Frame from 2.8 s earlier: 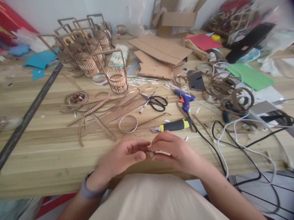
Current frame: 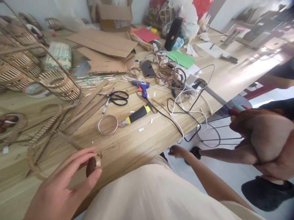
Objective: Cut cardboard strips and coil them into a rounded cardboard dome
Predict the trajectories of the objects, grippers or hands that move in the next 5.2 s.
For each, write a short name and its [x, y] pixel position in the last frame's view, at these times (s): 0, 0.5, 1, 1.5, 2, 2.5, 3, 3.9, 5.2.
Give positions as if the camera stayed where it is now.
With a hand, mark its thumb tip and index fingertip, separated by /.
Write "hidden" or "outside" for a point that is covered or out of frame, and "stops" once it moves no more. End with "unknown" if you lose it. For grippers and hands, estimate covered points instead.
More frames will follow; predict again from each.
coiled cardboard disc: [74, 175] outside [64, 158] [93, 144] [109, 145] [106, 151] [104, 153] [106, 152] [107, 152]
long corrugated cardboard strip: [217, 159] [111, 173] [114, 133] [107, 131] [113, 138] [109, 148] [123, 143] [146, 133] [129, 125]
right hand: [165, 149]/[166, 147] [114, 161]/[94, 134] [126, 133]/[118, 128] [113, 130]/[109, 130] [118, 135]/[112, 138] [111, 149]/[105, 147] [110, 152]/[110, 153] [112, 151]/[108, 150] [118, 148]/[109, 148]

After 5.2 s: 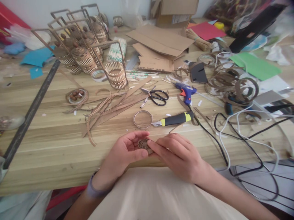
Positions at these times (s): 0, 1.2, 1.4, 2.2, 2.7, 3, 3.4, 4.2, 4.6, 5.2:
coiled cardboard disc: [145, 146] [148, 150] [147, 146] [149, 143] [144, 134] [146, 136] [148, 140] [142, 143] [143, 148] [142, 147]
long corrugated cardboard strip: [173, 130] [162, 129] [173, 126] [173, 113] [195, 166] [194, 170] [184, 174] [177, 154] [183, 152] [188, 158]
thin roll of double-sided tape: [143, 119] [143, 119] [143, 119] [143, 119] [143, 119] [143, 119] [143, 119] [139, 122] [144, 126] [141, 125]
left hand: [150, 152]/[148, 134] [147, 167]/[150, 132] [154, 162]/[146, 127] [155, 152]/[150, 130] [143, 141]/[148, 124] [145, 141]/[151, 125] [146, 143]/[153, 130] [142, 150]/[149, 137] [145, 156]/[150, 142] [141, 153]/[148, 139]
right hand: [156, 147]/[149, 144] [159, 150]/[155, 151] [159, 149]/[154, 150] [166, 152]/[156, 151] [166, 149]/[160, 149] [158, 145]/[156, 134] [163, 146]/[153, 144] [146, 129]/[144, 130] [158, 118]/[155, 109] [161, 118]/[156, 117]

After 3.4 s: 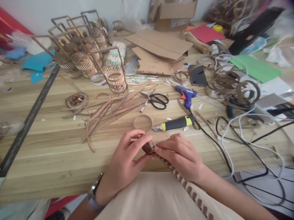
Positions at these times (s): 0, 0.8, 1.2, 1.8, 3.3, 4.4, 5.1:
coiled cardboard disc: [148, 147] [142, 149] [143, 154] [142, 153] [145, 146] [145, 148] [145, 151]
long corrugated cardboard strip: [186, 185] [178, 161] [184, 159] [189, 165] [198, 179] [201, 180] [188, 190]
thin roll of double-sided tape: [143, 123] [139, 127] [144, 132] [141, 130] [135, 126] stops
small white tape piece: hidden hidden hidden [154, 124] [155, 145] [150, 144] hidden
left hand: [146, 150]/[153, 137] [143, 156]/[149, 142] [145, 163]/[150, 148] [141, 160]/[148, 145] [144, 150]/[149, 138] [144, 151]/[151, 140] [144, 153]/[151, 141]
right hand: [163, 154]/[153, 152] [146, 134]/[144, 135] [158, 123]/[154, 113] [161, 124]/[156, 122] [155, 145]/[155, 144] [150, 145]/[151, 142] [150, 148]/[147, 147]

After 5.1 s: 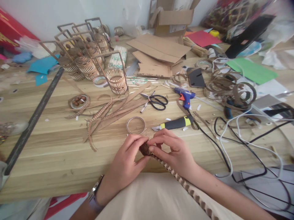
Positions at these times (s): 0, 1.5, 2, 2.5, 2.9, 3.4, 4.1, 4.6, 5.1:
long corrugated cardboard strip: [186, 186] [190, 176] [190, 177] [190, 179] [190, 181] [191, 182] [202, 194] [206, 195] [197, 177]
small white tape piece: hidden [149, 143] hidden hidden hidden [150, 142] [151, 144] [152, 147] [158, 129]
right hand: [150, 146]/[147, 145] [153, 141]/[151, 147] [153, 142]/[151, 149] [153, 142]/[151, 149] [153, 143]/[152, 149] [154, 142]/[153, 149] [156, 141]/[156, 149] [155, 142]/[153, 148] [162, 131]/[162, 136]

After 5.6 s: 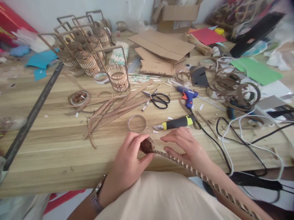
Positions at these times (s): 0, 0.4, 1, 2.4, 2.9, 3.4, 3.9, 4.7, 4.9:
coiled cardboard disc: [147, 145] [150, 148] [145, 143] [152, 151] [159, 160] [151, 144] [158, 147] [155, 143] [155, 144]
long corrugated cardboard strip: [202, 176] [210, 173] [207, 171] [216, 152] [210, 148] [160, 125] [197, 124] [197, 136] [189, 142]
left hand: [145, 149]/[150, 136] [154, 156]/[153, 141] [149, 140]/[143, 130] [156, 155]/[151, 148] [164, 166]/[160, 158] [153, 148]/[156, 143] [154, 148]/[159, 147] [153, 144]/[156, 140] [151, 145]/[155, 143]
right hand: [166, 145]/[163, 143] [171, 157]/[170, 160] [188, 165]/[178, 167] [168, 153]/[172, 152] [163, 158]/[166, 155] [155, 146]/[161, 145] [166, 150]/[163, 149] [163, 144]/[161, 142] [164, 144]/[160, 145]

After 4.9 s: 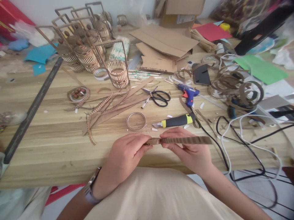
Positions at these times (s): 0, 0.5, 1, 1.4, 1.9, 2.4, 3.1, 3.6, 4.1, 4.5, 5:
coiled cardboard disc: [153, 142] [153, 145] [155, 139] [155, 142] [155, 137] [155, 140] [155, 133] [140, 142] [133, 146] [140, 148] [141, 148]
long corrugated cardboard strip: [187, 141] [182, 137] [177, 135] [172, 147] [167, 135] [161, 138] [161, 130] [157, 143] [143, 147] [152, 152] [154, 150]
left hand: [150, 142]/[153, 141] [148, 142]/[154, 147] [148, 138]/[155, 136] [149, 143]/[153, 145] [151, 137]/[155, 133] [149, 142]/[153, 142] [155, 139]/[155, 124] [141, 146]/[144, 134] [134, 150]/[139, 138] [142, 154]/[146, 140] [142, 153]/[146, 138]
right hand: [162, 142]/[158, 142] [160, 143]/[152, 144] [161, 140]/[160, 142] [161, 142]/[156, 144] [162, 138]/[161, 140] [161, 141]/[160, 145] [157, 135]/[160, 139] [146, 145]/[149, 146] [141, 129]/[138, 131] [152, 126]/[149, 120] [162, 123]/[157, 123]

